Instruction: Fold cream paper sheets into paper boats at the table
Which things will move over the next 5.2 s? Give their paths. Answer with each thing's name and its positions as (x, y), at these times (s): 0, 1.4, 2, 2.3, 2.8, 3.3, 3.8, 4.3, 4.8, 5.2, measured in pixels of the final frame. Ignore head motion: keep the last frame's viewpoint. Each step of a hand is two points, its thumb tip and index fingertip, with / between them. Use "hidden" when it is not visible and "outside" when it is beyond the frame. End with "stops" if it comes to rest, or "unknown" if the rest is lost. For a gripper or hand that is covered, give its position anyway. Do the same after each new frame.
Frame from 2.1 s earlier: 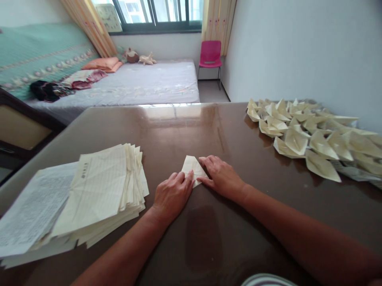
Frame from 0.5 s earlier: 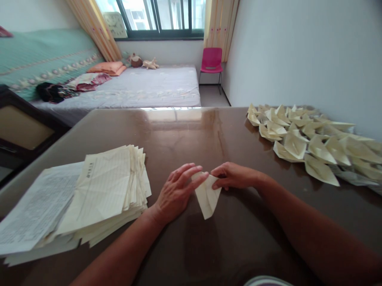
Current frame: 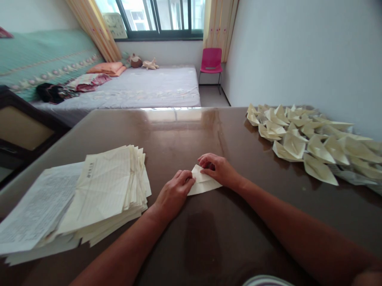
left hand: (191, 184)/(198, 182) (183, 196)/(193, 184) (190, 194)/(193, 185) (190, 191)/(194, 186) (195, 188)/(198, 185) (191, 180)/(187, 186) (191, 180)/(185, 184) (199, 192)/(210, 182) (200, 192)/(208, 182) (196, 192)/(205, 181)
right hand: (202, 171)/(200, 168) (214, 187)/(202, 181) (210, 183)/(204, 180) (205, 196)/(201, 177) (208, 186)/(205, 183) (207, 175)/(212, 176) (210, 173)/(214, 173) (213, 169)/(214, 170) (207, 182)/(211, 185) (214, 176)/(217, 179)

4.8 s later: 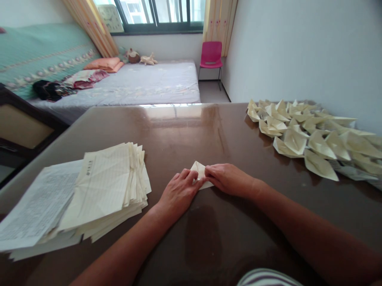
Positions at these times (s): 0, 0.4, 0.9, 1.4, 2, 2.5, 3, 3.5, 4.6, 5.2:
folded cream paper sheet: (200, 175) (201, 175) (199, 177) (200, 180) (199, 172) (199, 172) (193, 188) (192, 187) (195, 163) (198, 182)
left hand: (199, 189)/(207, 179) (196, 188)/(204, 178) (189, 188)/(195, 184) (192, 185)/(192, 184) (195, 183)/(200, 176) (196, 182)/(199, 177) (195, 178)/(195, 175) (192, 175)/(193, 166) (181, 167)/(180, 162) (192, 174)/(194, 175)
right hand: (206, 178)/(210, 182) (213, 172)/(216, 175) (204, 172)/(209, 167) (206, 177)/(206, 174) (206, 168)/(205, 163) (210, 170)/(210, 165) (202, 175)/(203, 172) (200, 176)/(197, 173) (210, 163)/(213, 169) (198, 175)/(196, 173)

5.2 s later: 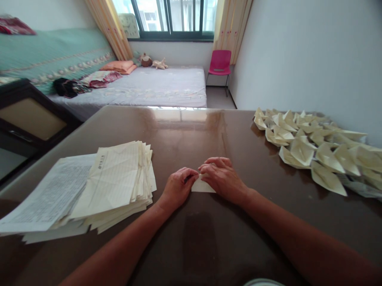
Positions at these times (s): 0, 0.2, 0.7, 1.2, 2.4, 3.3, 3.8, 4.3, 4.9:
folded cream paper sheet: (203, 184) (207, 186) (208, 187) (212, 194) (204, 170) stops
left hand: (197, 176)/(199, 177) (196, 176)/(198, 176) (198, 178)/(198, 180) (199, 180)/(196, 184) (190, 178)/(186, 171) (194, 180)/(196, 180) (194, 179)/(195, 180) (193, 173)/(195, 171) (193, 175)/(198, 168)
right hand: (203, 178)/(202, 175) (204, 177)/(205, 175) (202, 178)/(199, 176) (202, 180)/(203, 183) (220, 169)/(221, 171) (218, 176)/(214, 177) (218, 175)/(213, 178) (216, 169)/(211, 166) (218, 170)/(211, 170)

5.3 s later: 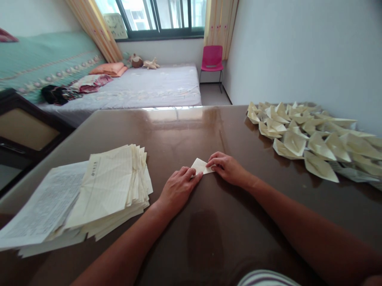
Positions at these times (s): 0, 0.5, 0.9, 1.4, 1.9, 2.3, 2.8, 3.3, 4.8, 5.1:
folded cream paper sheet: (200, 167) (201, 167) (201, 167) (201, 168) (207, 167) (206, 167) (202, 165) (202, 166) (201, 174) (207, 173)
left hand: (197, 184)/(204, 175) (196, 186)/(203, 175) (193, 185)/(198, 178) (193, 184)/(198, 179) (203, 167)/(208, 161) (206, 168)/(206, 162) (204, 169)/(199, 159) (205, 170)/(201, 159) (209, 170)/(207, 165) (213, 170)/(211, 169)
right hand: (213, 168)/(207, 169) (220, 176)/(214, 172) (222, 173)/(220, 174) (214, 168)/(216, 168) (214, 167)/(215, 165) (212, 169)/(214, 166) stops

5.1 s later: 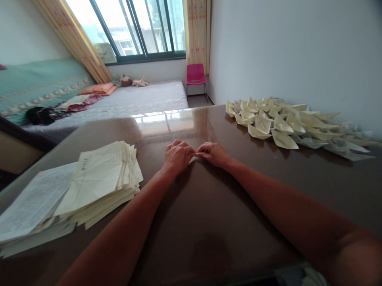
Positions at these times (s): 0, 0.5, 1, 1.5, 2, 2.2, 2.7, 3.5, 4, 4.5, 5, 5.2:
folded cream paper sheet: (192, 159) (193, 160) (193, 146) (193, 152) (194, 155) (196, 155) (198, 157) (199, 152) (193, 150) (192, 152) (194, 150) (195, 154)
left hand: (196, 154)/(195, 155) (196, 155)/(195, 157) (183, 150)/(182, 149) (194, 153)/(193, 154) (193, 153)/(193, 151) (194, 154)/(195, 153) (195, 153)/(193, 155) (193, 156)/(192, 160) (186, 157)/(184, 163) (189, 154)/(185, 162) (195, 152)/(192, 151) (191, 152)/(189, 148)
right hand: (196, 155)/(197, 155) (198, 156)/(197, 158) (206, 148)/(206, 150) (197, 152)/(193, 147) (196, 155)/(194, 154) (196, 152)/(197, 152) (196, 152)/(197, 154) (201, 146)/(195, 144) (199, 155)/(195, 150) (199, 154)/(193, 151) (197, 149)/(192, 146) (196, 150)/(192, 146)

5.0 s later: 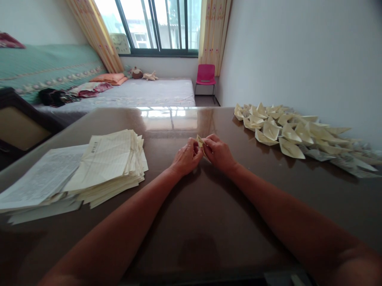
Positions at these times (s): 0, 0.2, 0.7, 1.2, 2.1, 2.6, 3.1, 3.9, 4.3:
folded cream paper sheet: (201, 147) (201, 151) (203, 157) stops
left hand: (201, 149)/(198, 147) (197, 148)/(195, 144) (193, 156)/(196, 151) (195, 159)/(198, 159) (196, 158)/(192, 160) (203, 160)/(207, 152) (202, 161)/(203, 149) (207, 175)/(210, 158) (202, 177)/(206, 164)
right hand: (203, 146)/(198, 143) (203, 147)/(199, 143) (210, 155)/(207, 154) (214, 156)/(207, 156) (214, 156)/(213, 156) (214, 154)/(212, 154) (213, 152)/(212, 151) (212, 152)/(212, 151) (210, 149)/(207, 150)

